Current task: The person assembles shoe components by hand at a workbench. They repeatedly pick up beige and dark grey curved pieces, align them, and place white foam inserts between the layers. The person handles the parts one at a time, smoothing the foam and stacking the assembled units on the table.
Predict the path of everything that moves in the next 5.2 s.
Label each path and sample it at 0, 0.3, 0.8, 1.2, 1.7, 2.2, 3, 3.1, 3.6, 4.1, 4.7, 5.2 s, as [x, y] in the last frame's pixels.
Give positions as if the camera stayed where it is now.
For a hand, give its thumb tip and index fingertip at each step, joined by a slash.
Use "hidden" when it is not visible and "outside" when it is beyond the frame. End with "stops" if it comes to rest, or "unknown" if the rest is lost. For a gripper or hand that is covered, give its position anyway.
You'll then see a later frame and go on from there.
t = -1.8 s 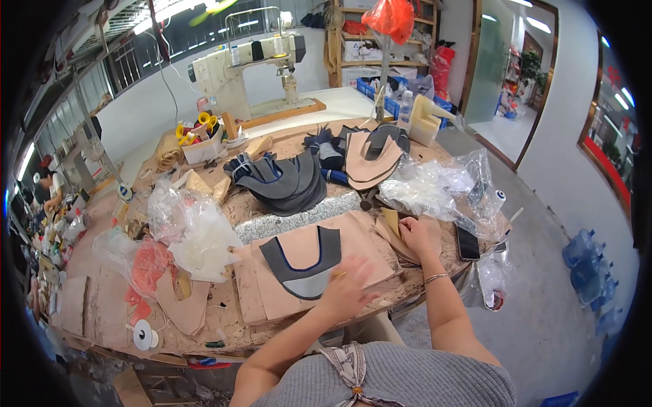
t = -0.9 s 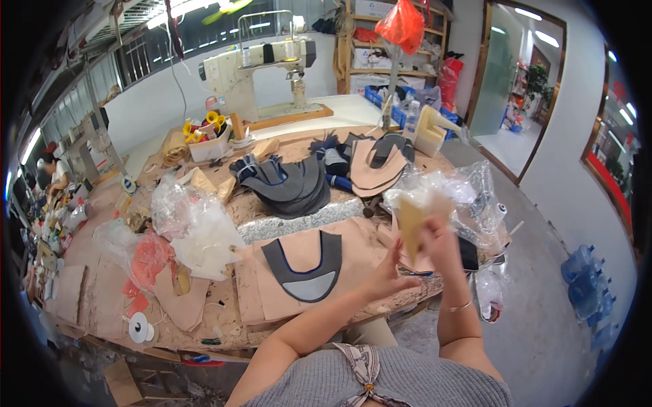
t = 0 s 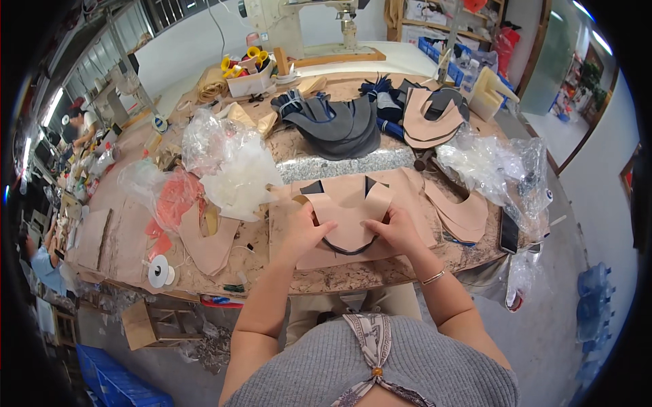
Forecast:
beige U-shaped lining piece: [349, 224] [349, 228] [349, 228] [346, 228] [341, 225] [350, 225] [339, 218] [339, 219] [332, 221] [338, 223] [348, 217] [348, 227]
left hand: [334, 224]/[327, 207] [334, 230]/[324, 217] [335, 231]/[322, 221] [324, 206]/[311, 177] [316, 198]/[303, 172] [344, 227]/[330, 190] [357, 239]/[371, 220] [357, 238]/[371, 220] [382, 250]/[373, 216] [377, 264]/[361, 224] [345, 224]/[325, 196] [344, 220]/[332, 194]
right hand: [365, 221]/[369, 214] [365, 226]/[371, 214] [364, 230]/[378, 223] [364, 229]/[378, 219] [362, 230]/[370, 212] [362, 230]/[374, 217] [374, 187]/[379, 190] [375, 188]/[381, 191] [365, 208]/[367, 193] [354, 184]/[359, 160] [340, 266]/[337, 233] [356, 234]/[359, 208]

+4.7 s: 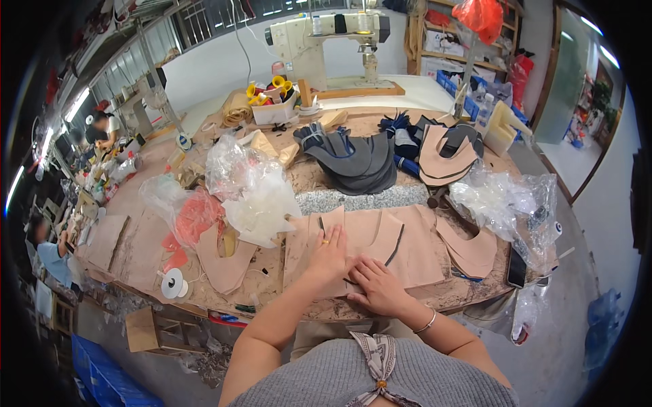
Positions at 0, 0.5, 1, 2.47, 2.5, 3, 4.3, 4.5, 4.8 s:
beige U-shaped lining piece: [362, 249] [361, 260] [363, 274] [442, 161] stops
dark grey U-shaped shoe upper: [392, 253] [392, 253] [363, 278] hidden hidden hidden hidden hidden hidden
dark grey U-shaped shoe upper: [352, 166] [352, 166] [352, 166] [353, 255] [351, 254] [380, 275] stops
bunch of white foam inserts: [261, 211] [261, 211] [261, 211] [261, 212] [264, 211] [276, 207] [310, 216] [324, 218] [357, 199]
clear plastic bag: [239, 171] [239, 171] [239, 171] [239, 171] [239, 171] [231, 184] [242, 183] [235, 199] [213, 194]
left hand: [358, 256]/[341, 228] [358, 252]/[348, 227] [338, 235]/[328, 216] [253, 219]/[240, 212] [248, 219]/[237, 212] [251, 220]/[249, 214] [203, 176]/[209, 174] [174, 177]/[180, 177] [190, 179]/[196, 181]
right hand: [350, 296]/[351, 265] [369, 267]/[373, 241] [378, 297]/[370, 271] [370, 271]/[367, 251] [365, 272]/[362, 252] [330, 231]/[336, 217] [334, 217]/[336, 209] [351, 214]/[350, 214] [379, 203]/[366, 196]

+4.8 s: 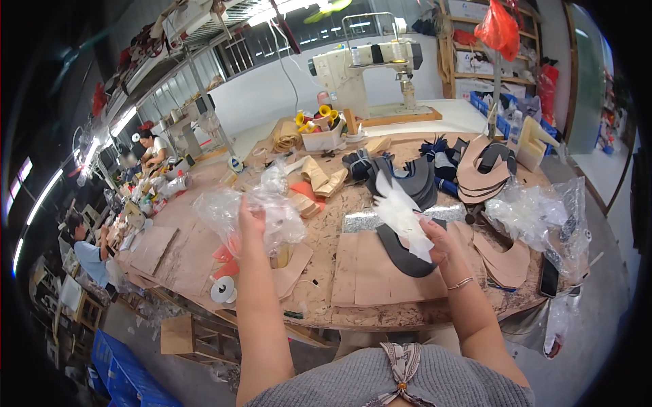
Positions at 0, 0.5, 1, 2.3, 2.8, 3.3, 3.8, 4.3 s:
bunch of white foam inserts: [401, 216] [388, 230] [368, 218] [356, 225] [365, 223] [385, 228] [387, 239] [371, 237]
left hand: [245, 198]/[250, 200] [361, 243]/[370, 234] [362, 247]/[358, 232] [360, 262]/[350, 241] [366, 260]/[358, 241] [384, 270]/[374, 246] [379, 263]/[385, 253] [383, 262]/[380, 253]
right hand: [421, 220]/[409, 215] [411, 231]/[411, 217] [400, 254]/[403, 250] [506, 337]/[509, 329] [505, 339]/[513, 334] [458, 280]/[461, 269] [422, 239]/[423, 218] [397, 269]/[402, 260]

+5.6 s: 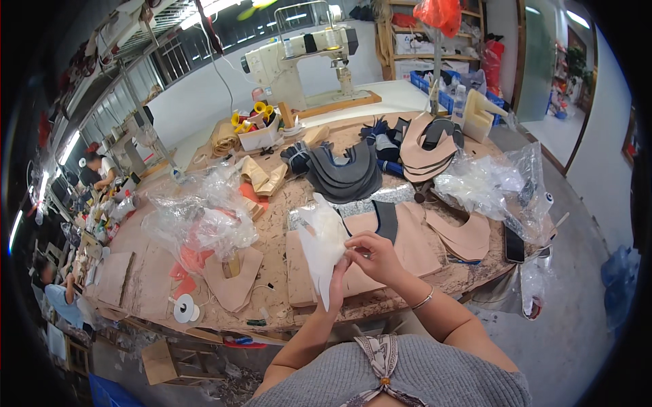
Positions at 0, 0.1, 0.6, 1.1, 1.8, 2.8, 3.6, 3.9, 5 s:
bunch of white foam inserts: [323, 242] [323, 242] [321, 230] [336, 230] [316, 215] [297, 221] stops
single white foam insert: hidden hidden hidden hidden [342, 241] [366, 248] [368, 252] [369, 253] [364, 251]
left hand: [341, 259]/[341, 244] [343, 259]/[342, 244] [331, 244]/[329, 237] [335, 240]/[335, 233] [313, 223]/[314, 222] [359, 248]/[351, 233] [360, 253]/[350, 237] [362, 255]/[352, 239] [398, 289]/[377, 249]
right hand: [349, 251]/[350, 246] [350, 252]/[351, 246] [349, 247]/[351, 245] [346, 234]/[348, 235] [348, 241]/[346, 245] [376, 258]/[378, 249] [383, 249]/[385, 235] [384, 250]/[387, 234] [377, 263]/[376, 243]

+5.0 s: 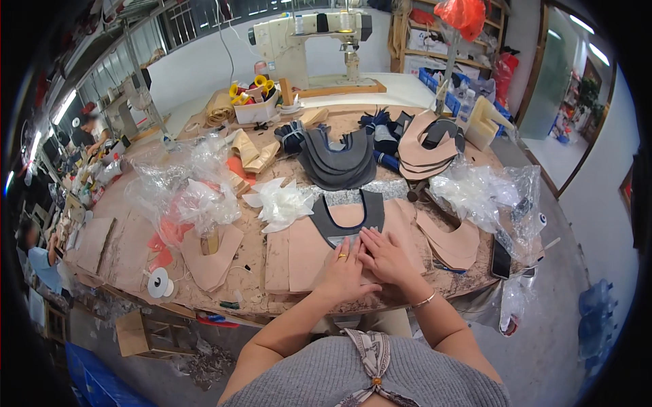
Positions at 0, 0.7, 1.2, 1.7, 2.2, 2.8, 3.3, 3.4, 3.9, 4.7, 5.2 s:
single white foam insert: [347, 242] [345, 261] [345, 261] [345, 261] [345, 261] [345, 261] [345, 261] [345, 261] hidden hidden hidden
beige U-shaped lining piece: [456, 247] [456, 247] [456, 247] [456, 247] [460, 242] [371, 260] [367, 235] [363, 248] [359, 258] stops
left hand: [378, 287]/[362, 243] [327, 267]/[313, 246] [311, 237]/[315, 225] [355, 290]/[342, 254] [362, 298]/[354, 266] [358, 260]/[366, 250] [348, 233]/[345, 216] [346, 242]/[340, 224] [342, 260]/[328, 239] [327, 223]/[323, 203] [335, 229]/[326, 202]
right hand: [360, 258]/[361, 237] [356, 285]/[361, 256] [354, 284]/[361, 256] [379, 265]/[386, 244] [436, 240]/[438, 234] [385, 278]/[386, 267] [391, 231]/[389, 224] [384, 241]/[387, 230] [378, 254]/[387, 240] [375, 258]/[387, 238] [375, 259]/[387, 239]

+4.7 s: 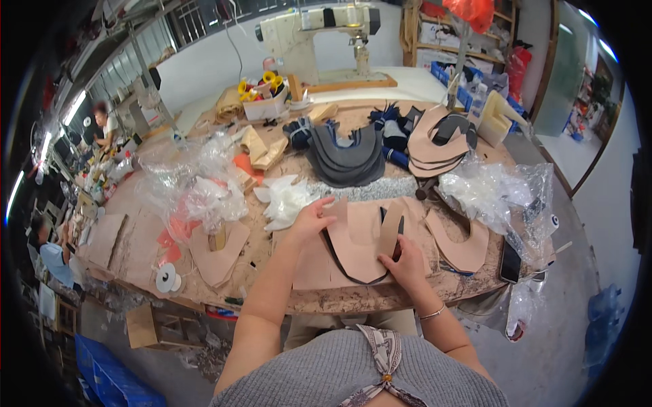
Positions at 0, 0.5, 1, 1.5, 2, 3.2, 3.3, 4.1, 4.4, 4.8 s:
dark grey U-shaped shoe upper: [363, 282] [363, 282] [363, 282] [363, 282] [363, 282] [368, 270] [369, 269] [372, 274] [373, 276] [385, 246]
left hand: [334, 221]/[331, 200] [342, 227]/[333, 200] [394, 295]/[387, 248] [395, 298]/[389, 252] [396, 310]/[388, 263] [386, 224]/[381, 208] [385, 220]/[382, 205] [381, 226]/[380, 221] [376, 231]/[381, 227] [352, 289]/[355, 289]
right hand: [382, 258]/[394, 238] [381, 258]/[394, 238] [394, 221]/[395, 207] [393, 220]/[401, 205] [372, 223]/[379, 201] [406, 234]/[406, 225] [406, 229]/[407, 222] [403, 220]/[399, 227] [390, 220]/[386, 223] [390, 213]/[393, 211]

